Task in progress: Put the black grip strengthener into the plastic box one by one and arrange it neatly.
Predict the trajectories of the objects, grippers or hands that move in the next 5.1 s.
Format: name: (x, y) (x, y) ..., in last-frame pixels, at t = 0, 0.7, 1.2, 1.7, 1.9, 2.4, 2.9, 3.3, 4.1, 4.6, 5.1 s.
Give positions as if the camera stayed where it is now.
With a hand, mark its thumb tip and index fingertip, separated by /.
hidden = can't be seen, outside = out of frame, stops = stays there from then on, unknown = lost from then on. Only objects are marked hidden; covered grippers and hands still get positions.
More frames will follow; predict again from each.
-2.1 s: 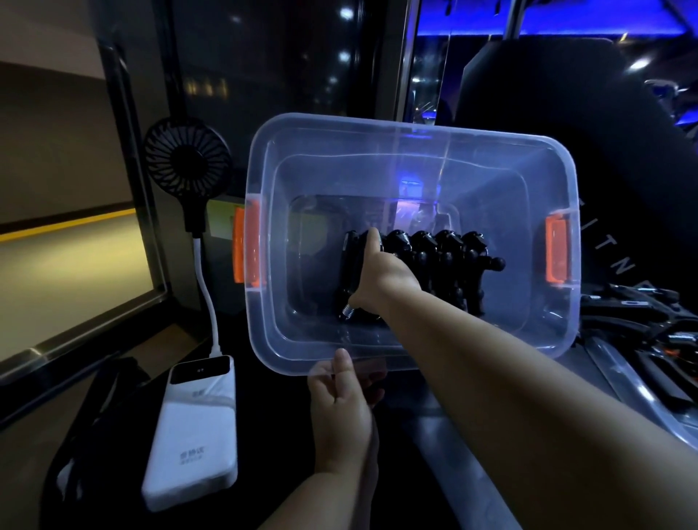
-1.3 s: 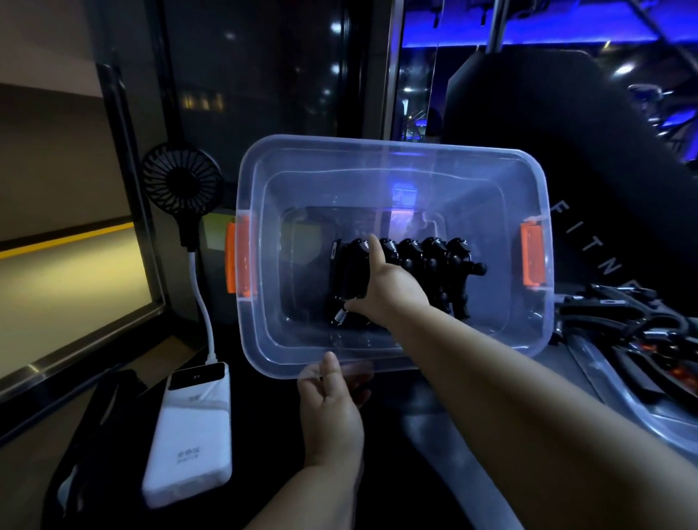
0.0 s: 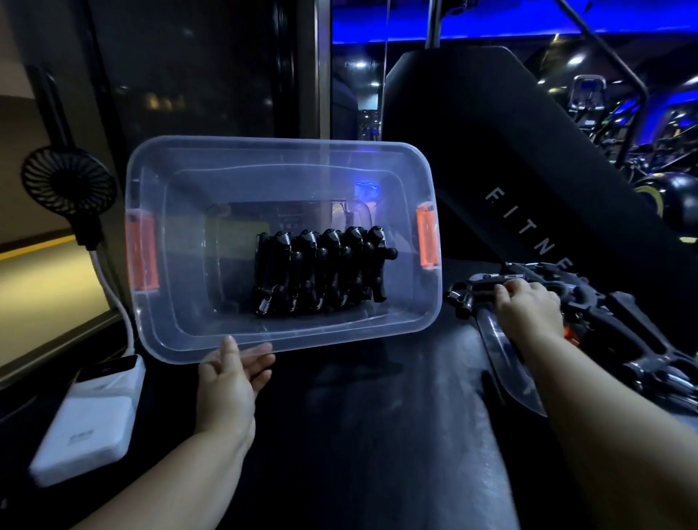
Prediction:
black grip strengthener: (489, 295) (481, 297) (481, 328) (467, 373) (444, 391) (428, 396) (397, 354) (374, 362) (382, 348) (308, 275) (257, 269)
right hand: (500, 285)/(508, 287) (502, 310)/(496, 296) (499, 332)/(497, 330) (492, 391)/(491, 371) (484, 416)/(475, 391) (405, 428)/(418, 371) (385, 364)/(377, 328) (383, 323)/(359, 319) (372, 340)/(370, 320) (312, 266)/(306, 244) (248, 266)/(250, 247)

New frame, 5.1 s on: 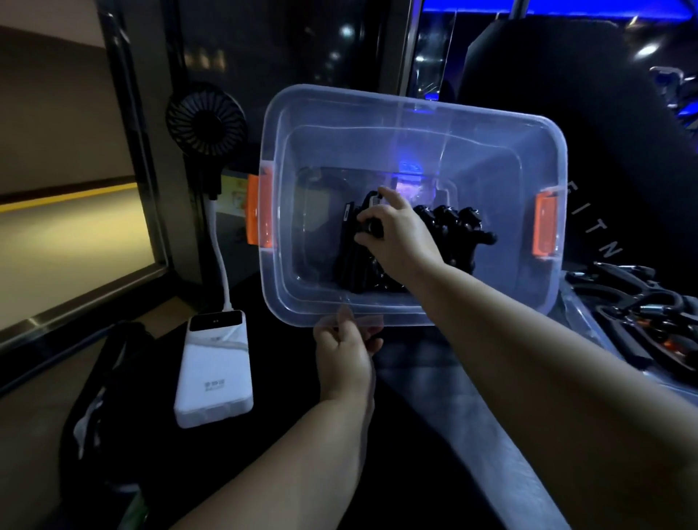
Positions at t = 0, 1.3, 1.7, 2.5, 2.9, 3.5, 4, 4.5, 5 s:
clear plastic box with orange latches: (411, 213) (412, 207) (409, 209) (399, 211) stops
black grip strengthener: (368, 238) (337, 241) (337, 241) (342, 244) stops
right hand: (358, 234)/(358, 214) (337, 238)/(338, 209) (348, 233)/(355, 199) (557, 323)/(561, 308) (643, 376)/(656, 367) (636, 383)/(652, 404) (639, 411)/(669, 437) (671, 399)/(688, 414) outside

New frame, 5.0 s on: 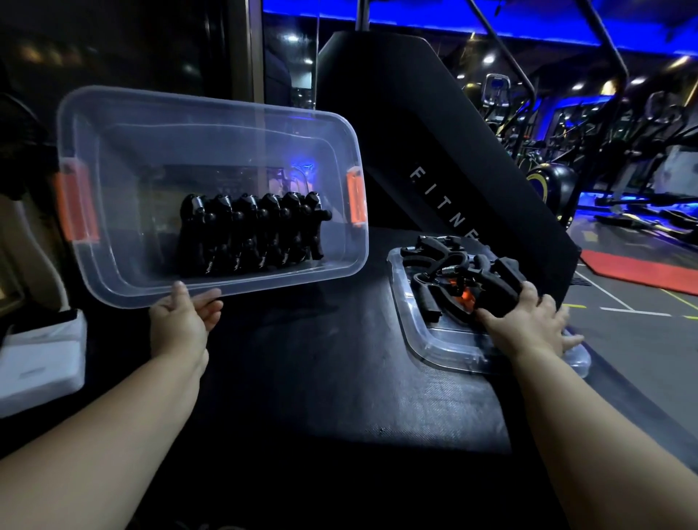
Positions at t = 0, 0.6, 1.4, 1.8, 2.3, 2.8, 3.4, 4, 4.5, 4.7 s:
clear plastic box with orange latches: (216, 197) (225, 199) (225, 198) (226, 196) (225, 198) (227, 195) (232, 197) (236, 194) stops
black grip strengthener: (515, 293) (483, 268) (367, 296) (363, 298) (355, 299) (341, 284) (251, 216) (185, 226) (173, 236) (173, 236)
left hand: (174, 280)/(195, 288) (176, 282)/(196, 290) (173, 283)/(195, 289) (175, 282)/(193, 289) (176, 283)/(195, 289) (175, 283)/(193, 289) (176, 284)/(197, 290) (163, 289)/(197, 286) (158, 293)/(191, 296) (156, 294)/(189, 296)
right hand: (478, 309)/(526, 288) (466, 305)/(493, 259) (372, 323)/(376, 278) (367, 314)/(372, 273) (364, 303)/(349, 275) (340, 307)/(331, 264) (247, 242)/(249, 186) (179, 250)/(182, 202) (167, 257)/(171, 215) (174, 255)/(176, 223)

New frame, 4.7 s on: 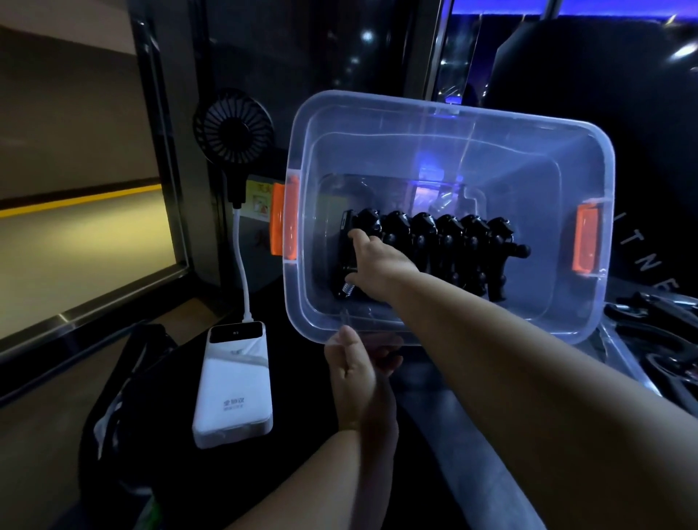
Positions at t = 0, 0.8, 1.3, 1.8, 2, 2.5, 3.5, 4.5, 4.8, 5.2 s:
clear plastic box with orange latches: (447, 222) (447, 223) (438, 221) (427, 228) (425, 222) (430, 227) (433, 223) stops
black grip strengthener: outside outside outside outside outside (678, 389) (648, 413) (638, 424) (642, 414) (633, 396)
left hand: (342, 327)/(366, 330) (344, 324)/(364, 324) (339, 323)/(360, 326) (346, 320)/(355, 325) (369, 319)/(373, 320) (377, 321)/(383, 322) (377, 319)/(382, 322) (376, 320)/(374, 323) stops
right hand: (348, 275)/(353, 239) (346, 281)/(346, 233) (392, 275)/(407, 238) (550, 314)/(565, 292) (625, 359)/(642, 341) (666, 393)/(695, 396) (645, 427)/(686, 391) (626, 414)/(697, 436) (636, 392)/outside (638, 374)/(688, 382)

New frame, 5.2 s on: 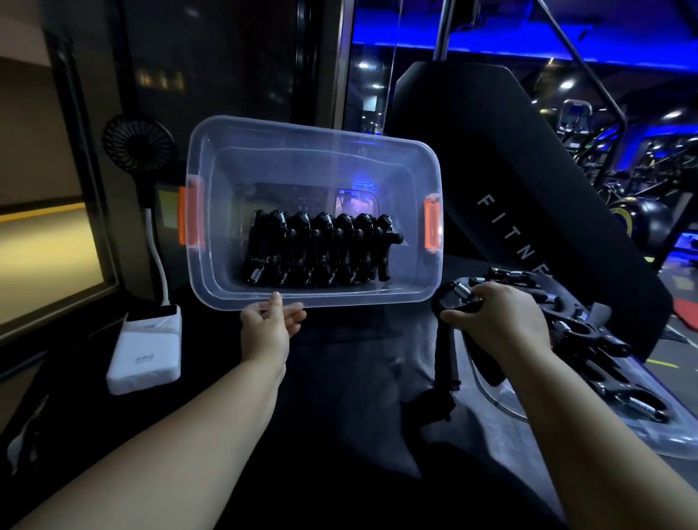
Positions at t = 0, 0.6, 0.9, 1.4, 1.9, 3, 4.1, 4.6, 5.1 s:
black grip strengthener: (458, 331) (455, 337) (443, 338) (367, 245) (271, 232) (254, 247) stops
left hand: (272, 292)/(276, 298) (272, 293)/(276, 300) (275, 294)/(279, 302) (272, 293)/(274, 299) (261, 296)/(286, 302) (260, 297)/(277, 299) (255, 294)/(269, 299) (255, 294)/(268, 297) (283, 294)/(290, 307)
right hand: (446, 309)/(474, 310) (445, 310)/(468, 330) (448, 319)/(407, 266) (366, 249)/(359, 184) (279, 238)/(274, 181) (248, 234)/(250, 203) (286, 243)/(301, 200) (379, 262)/(398, 228) (413, 280)/(423, 285)

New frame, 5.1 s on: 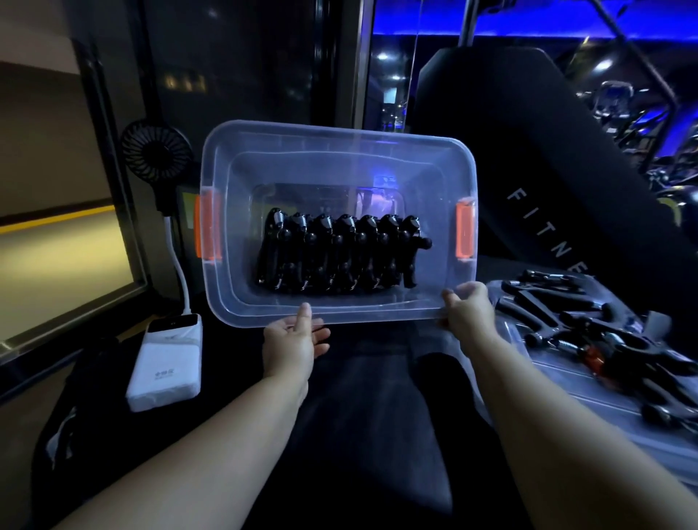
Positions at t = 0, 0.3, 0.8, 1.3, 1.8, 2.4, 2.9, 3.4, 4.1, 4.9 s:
clear plastic box with orange latches: (338, 225) (336, 228) (346, 237) (342, 233) (342, 231) (343, 231) (343, 231) (343, 229) (341, 230) (347, 231)
black grip strengthener: (660, 402) (660, 402) (660, 402) (660, 402) outside (625, 380) (585, 370) (535, 363) (536, 372) (465, 259)
left hand: (303, 303)/(311, 316) (348, 310)/(339, 329) (364, 329)/(330, 332) (362, 325)/(328, 327) (362, 324)/(329, 326) stops
right hand: (442, 287)/(453, 292) (446, 297)/(452, 298) (464, 312)/(472, 316) (533, 332)/(546, 327) (598, 379)/(639, 385) (594, 382)/(619, 368) (566, 377)/(589, 368) (513, 382)/(532, 360) (526, 421)/(538, 367) (481, 304)/(470, 262)

